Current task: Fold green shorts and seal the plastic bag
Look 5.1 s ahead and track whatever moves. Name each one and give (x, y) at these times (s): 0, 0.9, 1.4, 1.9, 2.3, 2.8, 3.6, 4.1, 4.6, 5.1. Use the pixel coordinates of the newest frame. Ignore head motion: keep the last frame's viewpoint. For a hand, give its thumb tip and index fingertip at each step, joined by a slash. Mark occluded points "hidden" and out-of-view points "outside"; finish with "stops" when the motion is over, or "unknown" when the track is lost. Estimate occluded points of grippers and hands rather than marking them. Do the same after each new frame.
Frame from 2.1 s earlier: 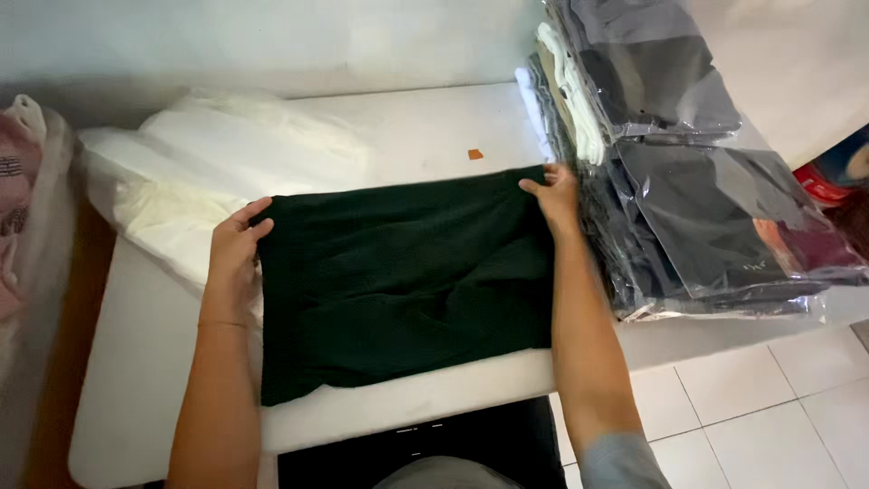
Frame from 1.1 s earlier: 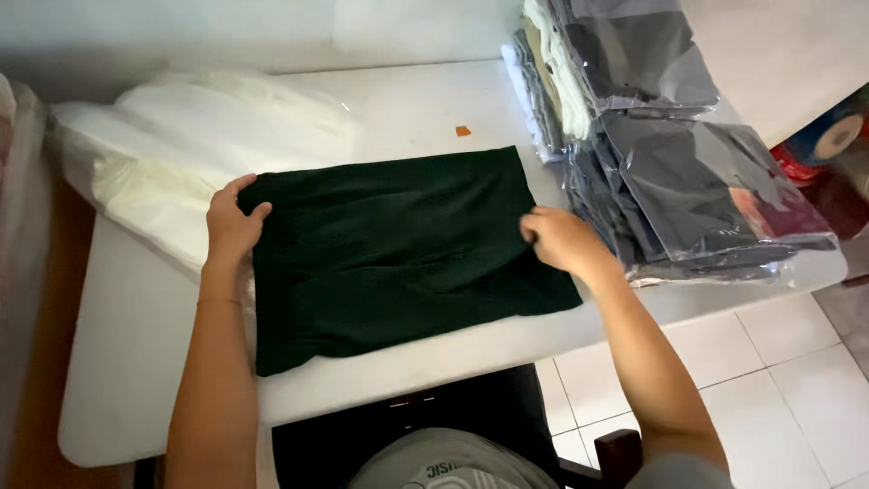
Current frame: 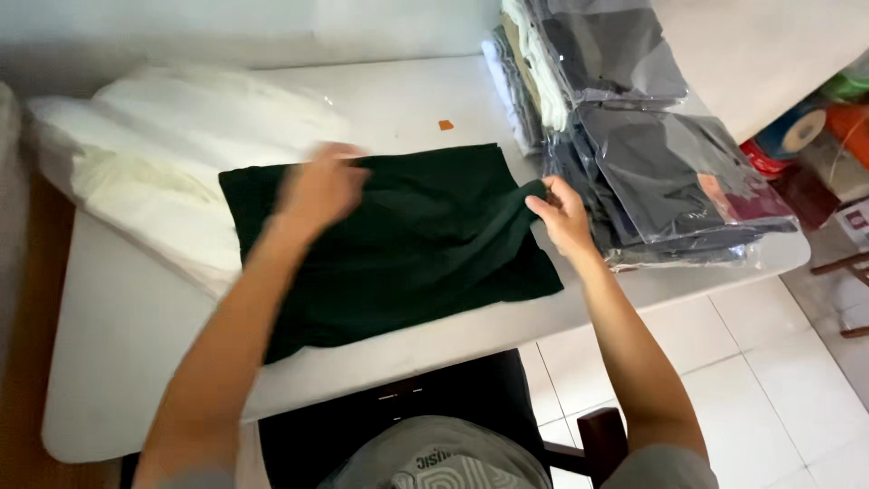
left hand: (357, 182)/(357, 163) (481, 162)/(474, 158) (474, 121)/(471, 120) (500, 170)/(505, 131) (383, 180)/(376, 154) (267, 175)/(237, 158) (264, 184)/(255, 173) (276, 254)/(252, 245) (286, 314)/(263, 335) (255, 275)/(204, 268)
right hand: (526, 201)/(529, 193) (525, 284)/(534, 274) (537, 259)/(543, 250) (537, 278)/(549, 253) (430, 199)/(433, 171) (488, 139)/(498, 125) (479, 128)/(478, 135) (490, 202)/(504, 199) (521, 262)/(543, 248) (479, 242)/(482, 220)

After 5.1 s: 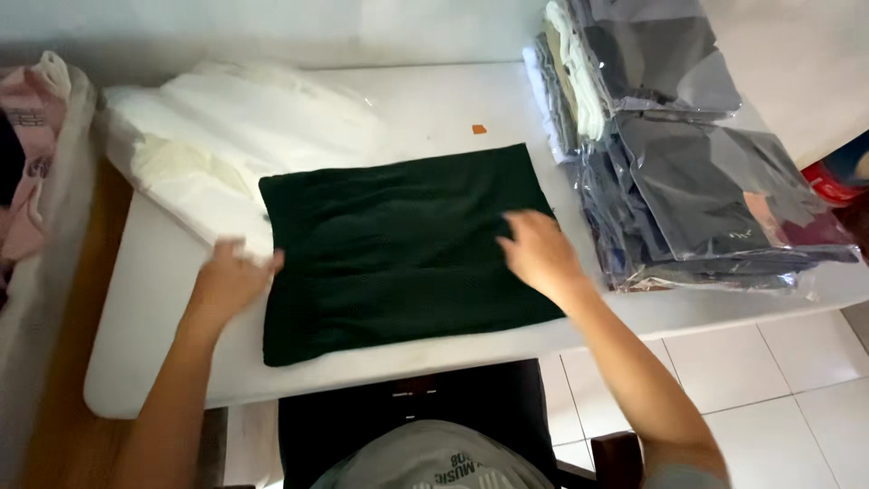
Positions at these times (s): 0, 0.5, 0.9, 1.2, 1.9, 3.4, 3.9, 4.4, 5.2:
left hand: (285, 255)/(242, 245) (278, 195)/(255, 185) (436, 249)/(442, 220) (434, 257)/(442, 226) (410, 194)/(416, 186) (248, 181)/(219, 153) (296, 245)/(263, 254) (294, 210)/(263, 226) (390, 313)/(388, 265)
right hand: (503, 242)/(509, 220) (451, 202)/(446, 184) (453, 204)/(452, 183) (448, 210)/(454, 184) (428, 341)/(428, 307) (548, 142)/(550, 136) (415, 287)/(403, 254) (511, 206)/(537, 184) (446, 279)/(455, 238)

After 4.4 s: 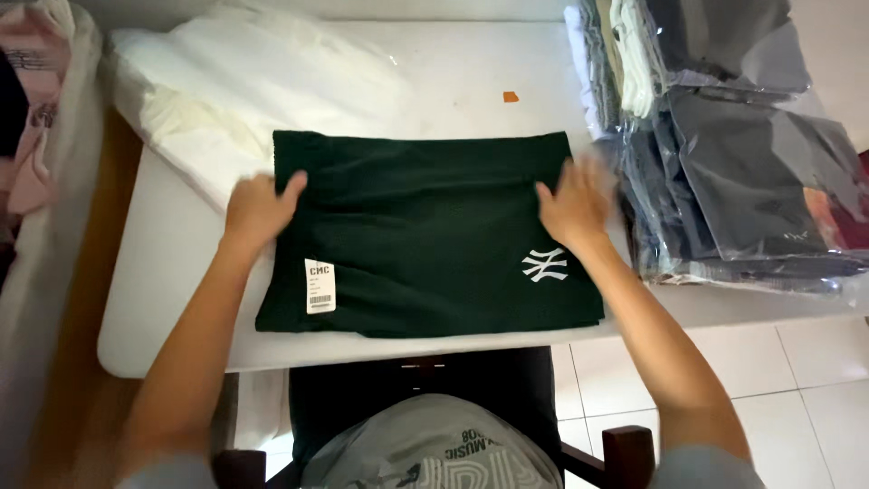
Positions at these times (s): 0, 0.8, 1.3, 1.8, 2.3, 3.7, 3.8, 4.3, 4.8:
dark green shorts: (429, 235) (429, 235) (433, 239) (428, 233) (415, 244) (347, 246) (357, 239) (439, 196) (443, 72)
left hand: (306, 176)/(273, 190) (402, 292)/(403, 241) (284, 332)/(307, 311) (239, 304)/(248, 293) (273, 280)/(285, 274) (429, 318)/(429, 309) (431, 328)/(431, 320) (318, 174)/(311, 150) (301, 133)/(323, 119)
right hand: (537, 186)/(567, 163) (462, 260)/(475, 217) (579, 324)/(564, 299) (611, 285)/(603, 265) (549, 191)/(560, 205) (400, 161)/(410, 150) (420, 142)/(428, 136) (601, 138)/(591, 129) (573, 113)/(568, 110)

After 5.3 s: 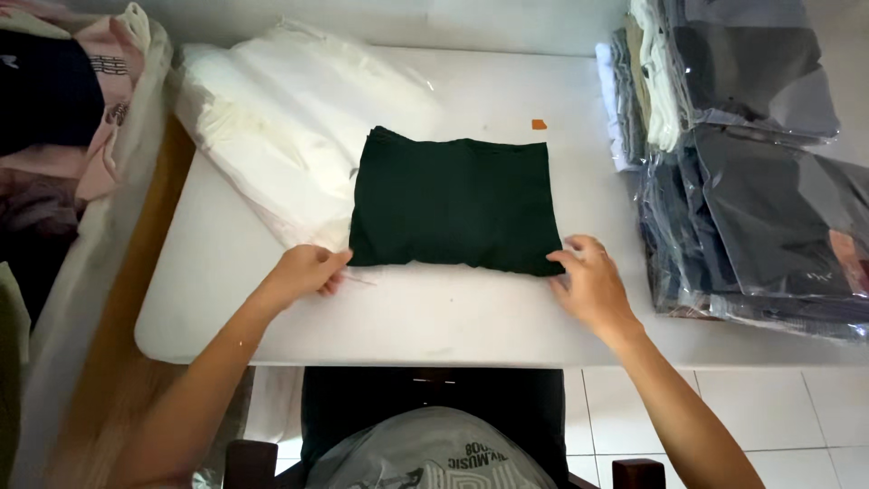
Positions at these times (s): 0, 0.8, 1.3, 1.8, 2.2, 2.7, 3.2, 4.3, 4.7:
dark green shorts: (456, 204) (458, 226) stops
clear plastic bag: hidden hidden hidden hidden hidden hidden hidden (297, 167) (264, 130)
left hand: (349, 251)/(342, 274) (373, 198)/(353, 192) (369, 156)/(361, 155) (454, 229)/(445, 191) (405, 277)/(389, 221) (339, 271)/(321, 277) (446, 224)/(447, 193) (328, 160)/(325, 163) (231, 120)/(231, 128)
right hand: (553, 280)/(551, 258) (550, 212)/(549, 208) (544, 172)/(549, 172) (465, 201)/(468, 174) (476, 210)/(491, 178) stops

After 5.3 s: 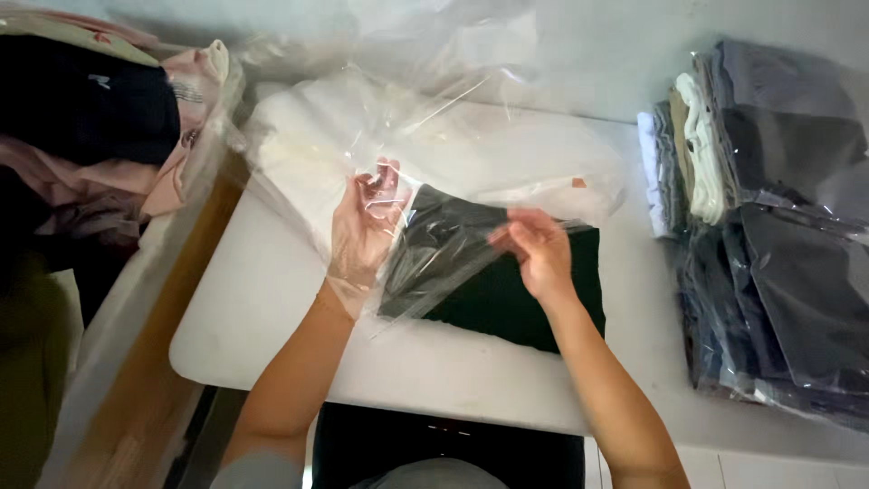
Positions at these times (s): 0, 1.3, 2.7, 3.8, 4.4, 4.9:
clear plastic bag: (421, 177) (451, 231) (452, 221) (431, 212) stops
left hand: (350, 176)/(364, 180) (478, 272)/(465, 250) (399, 224)/(414, 178) (514, 375)/(535, 370) (513, 331)/(507, 337) (421, 268)/(394, 268)
right hand: (509, 227)/(513, 211) (500, 247)/(509, 227) (468, 278)/(471, 267) (481, 272)/(478, 263) (530, 252)/(539, 237) (553, 283)/(575, 272)

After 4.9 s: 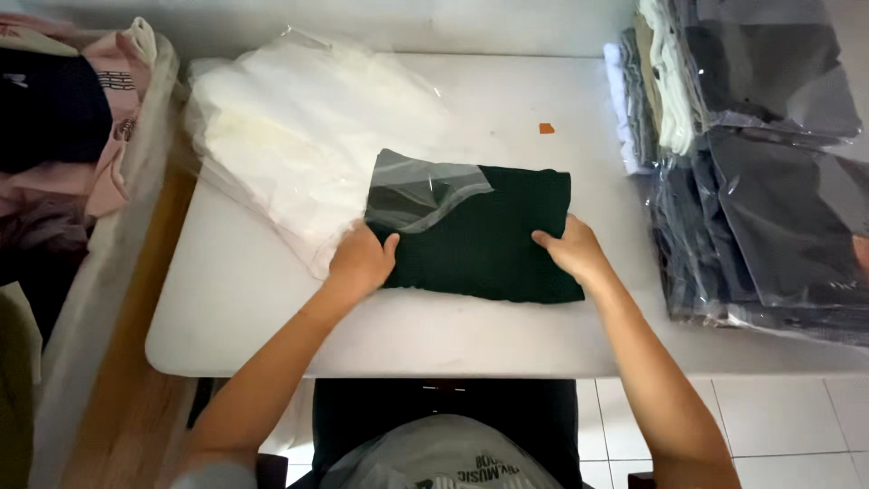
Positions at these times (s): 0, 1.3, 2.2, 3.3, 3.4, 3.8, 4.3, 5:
dark green shorts: (471, 228) (501, 209) (550, 215) (493, 248) (489, 243) (489, 230) (486, 238) (472, 229)
clear plastic bag: (394, 174) (395, 187) (442, 222) (446, 202) (450, 200) (462, 190) (486, 218) (485, 220)
left hand: (394, 234)/(368, 238) (363, 222)/(378, 208) (420, 276)/(454, 250) (434, 192)/(446, 168) (459, 241)/(454, 242) (438, 219)/(430, 225) (477, 233)/(433, 201) (481, 356)/(479, 375)
right hand: (529, 233)/(551, 219) (507, 203)/(531, 198) (591, 234)/(592, 217) (496, 234)/(488, 216) (485, 226)/(486, 213) (479, 220)/(491, 201) (473, 222)/(475, 211) (480, 216)/(465, 187)

